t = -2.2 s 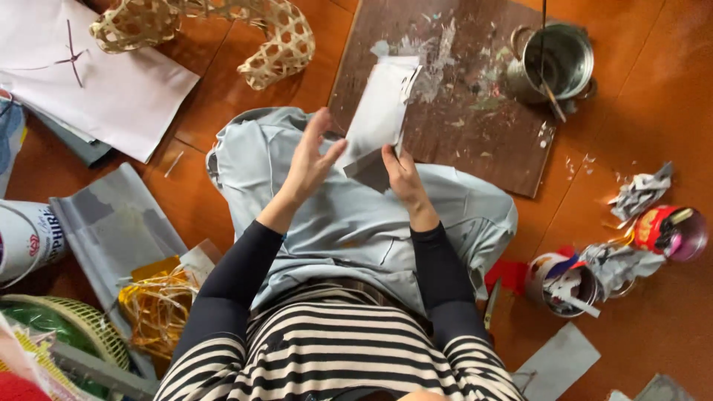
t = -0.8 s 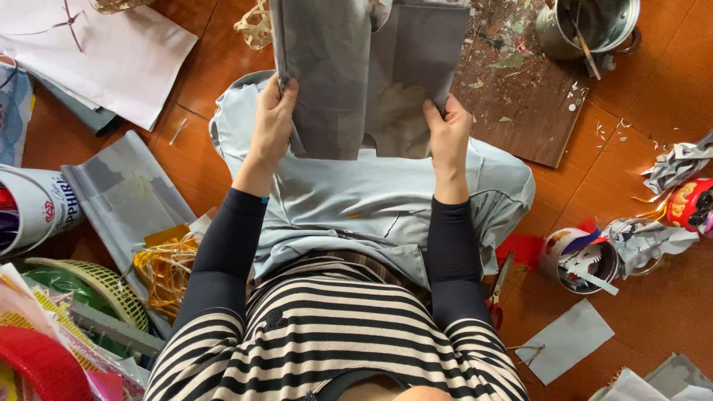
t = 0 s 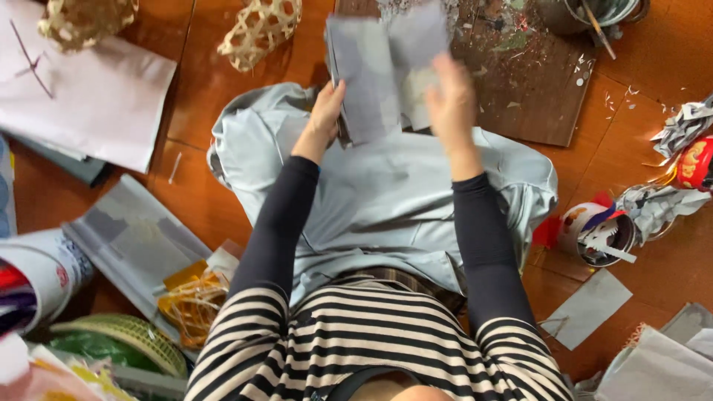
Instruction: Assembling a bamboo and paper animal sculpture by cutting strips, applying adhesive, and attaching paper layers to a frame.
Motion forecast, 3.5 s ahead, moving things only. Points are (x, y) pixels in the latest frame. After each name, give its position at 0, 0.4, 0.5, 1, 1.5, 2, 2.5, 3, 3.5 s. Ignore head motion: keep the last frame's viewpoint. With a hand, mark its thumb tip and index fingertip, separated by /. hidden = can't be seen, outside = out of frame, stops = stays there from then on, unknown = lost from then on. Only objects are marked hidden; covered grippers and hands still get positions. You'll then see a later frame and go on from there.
stack of grey patterned paper pieces: (379, 76) (381, 73) (380, 76) (359, 76) (356, 77) (354, 81) (355, 67) (350, 77) (349, 80)
grey paper piece with flower and medallion print: hidden hidden hidden hidden hidden (416, 66) (423, 70) (423, 70) (405, 79)
left hand: (343, 77)/(353, 73) (352, 87)/(367, 89) (359, 91)/(370, 87) (335, 87)/(345, 80) (338, 85)/(355, 88) (329, 84)/(343, 84) (348, 95)/(353, 86) (342, 91)/(343, 80) (334, 89)/(330, 74)
right hand: (430, 86)/(436, 58) (357, 123)/(387, 76) (376, 111)/(396, 73) (397, 102)/(402, 82) (366, 113)/(375, 103) (417, 94)/(435, 63) (347, 123)/(368, 85) (406, 88)/(408, 89) (384, 132)/(383, 87)

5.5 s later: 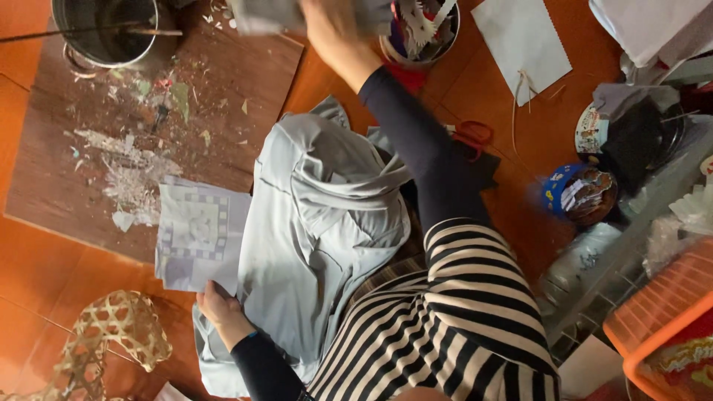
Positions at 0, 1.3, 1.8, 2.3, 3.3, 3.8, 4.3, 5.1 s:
stack of grey patterned paper pieces: (203, 236) (267, 192) stops
bunch of larger grey floral paper sheets: hidden hidden hidden hidden hidden hidden (304, 91) (285, 234)
left hand: (209, 277)/(204, 267) (380, 151)/(386, 133) (423, 172)/(436, 150) (414, 180)/(429, 156) (415, 162)/(430, 141) (415, 214)/(419, 193) (434, 242)/(429, 234) (300, 272)/(286, 265)

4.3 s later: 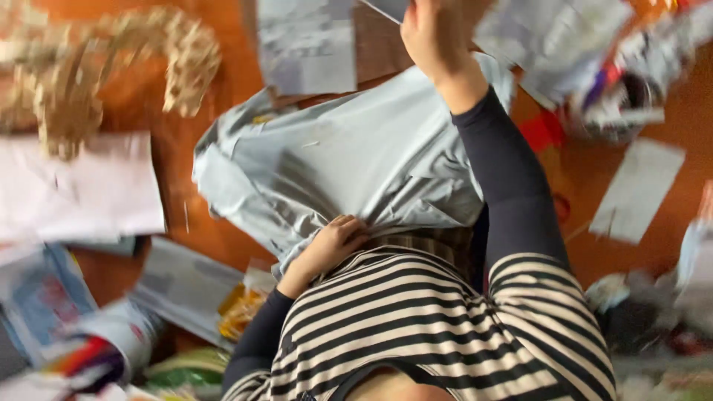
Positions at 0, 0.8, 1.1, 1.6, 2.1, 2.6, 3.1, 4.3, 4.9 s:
bunch of larger grey floral paper sheets: (388, 9) (279, 94) (278, 72) (297, 61) (276, 51) (279, 36) (299, 2) (270, 58) (270, 58)
bundle of gold foil strips: (239, 310) (239, 310) (239, 310) (239, 310) (239, 310) (239, 310) (239, 310) (271, 315) (263, 291)
left hand: (361, 237)/(363, 228) (234, 154)/(227, 137) (223, 117)/(217, 99) (214, 75)/(208, 62) (192, 71)/(191, 63) (164, 22)/(141, 2) (244, 45)/(217, 32) (242, 279)/(223, 289) (248, 261)/(215, 271)
right hand: (403, 6)/(397, 3) (320, 49)/(308, 28) (304, 61)/(296, 47) (313, 27)/(311, 9) (306, 70)/(303, 45) (327, 93)/(310, 68) (328, 91)/(330, 75) (304, 83)/(299, 75) (296, 96)/(293, 86)

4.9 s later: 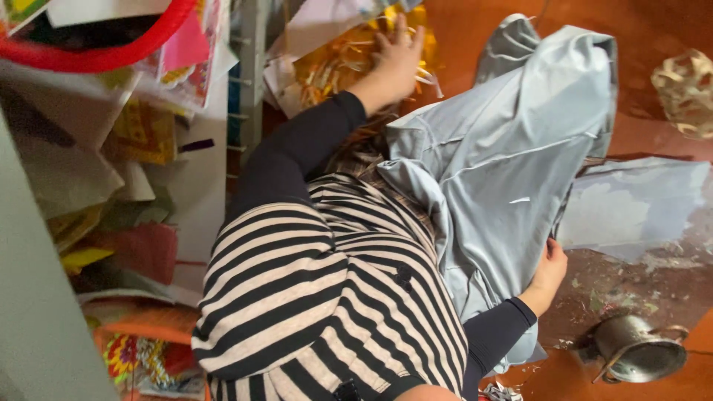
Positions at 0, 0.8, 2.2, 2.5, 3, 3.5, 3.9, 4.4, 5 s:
bundle of gold foil strips: (354, 61) (323, 56) stops
left hand: (406, 75)/(417, 25) outside outside outside unknown
right hand: (541, 241)/(547, 236) (536, 232)/(543, 226) (532, 295)/(530, 301) (529, 292)/(528, 297) (522, 308)/(524, 309) (509, 323)/(511, 323) (503, 321)/(504, 322) (505, 314)/(507, 317) (505, 309)/(509, 312)

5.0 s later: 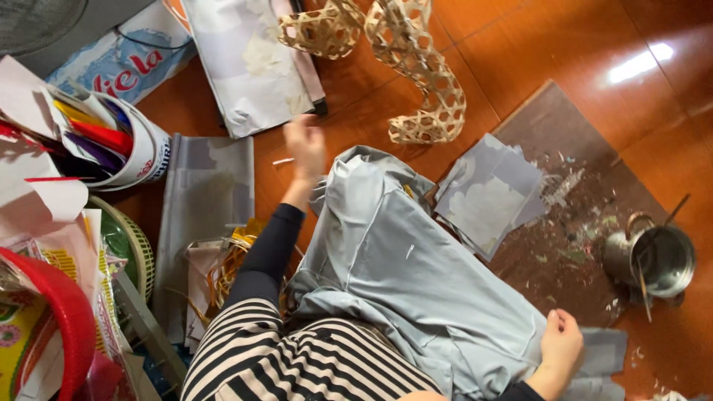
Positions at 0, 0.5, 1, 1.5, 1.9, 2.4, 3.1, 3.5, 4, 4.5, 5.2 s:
left hand: (315, 131)/(311, 121) (432, 208)/(431, 207) (432, 204)/(431, 204) (434, 206)/(432, 205) (432, 210)/(429, 208) stops

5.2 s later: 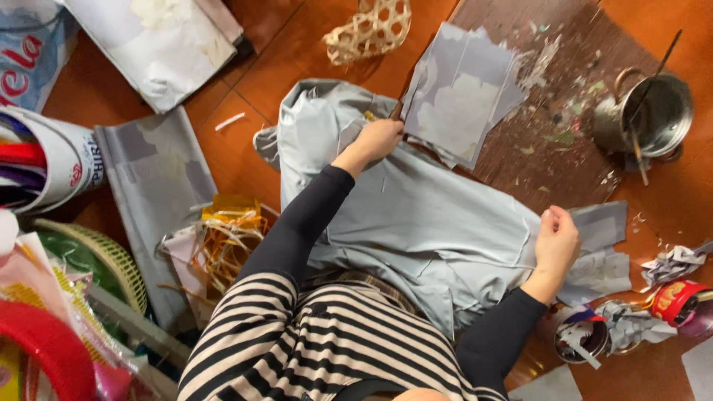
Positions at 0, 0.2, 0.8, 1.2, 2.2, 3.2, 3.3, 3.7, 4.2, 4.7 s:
grey paper piece with flower and medallion print: (596, 276) (596, 276) (596, 276) (596, 276) (596, 276) (585, 268) (581, 263) (651, 231) (571, 184) (564, 159)
left hand: (402, 135)/(398, 134) (401, 143)/(399, 142) (400, 145)/(403, 139) (407, 143)/(408, 138) (365, 111)/(363, 111) (364, 109)/(361, 113) (365, 109)/(361, 113) (374, 109)/(372, 110) (464, 150)/(463, 154) (450, 126)/(453, 130)
right hand: (548, 211)/(554, 207) (541, 218)/(548, 213) (523, 215)/(528, 189) outside (550, 224)/(556, 223) (552, 233)/(550, 232) (553, 234)/(552, 236) (644, 225)/(643, 224) (445, 190)/(451, 182) (647, 218)/(645, 217)

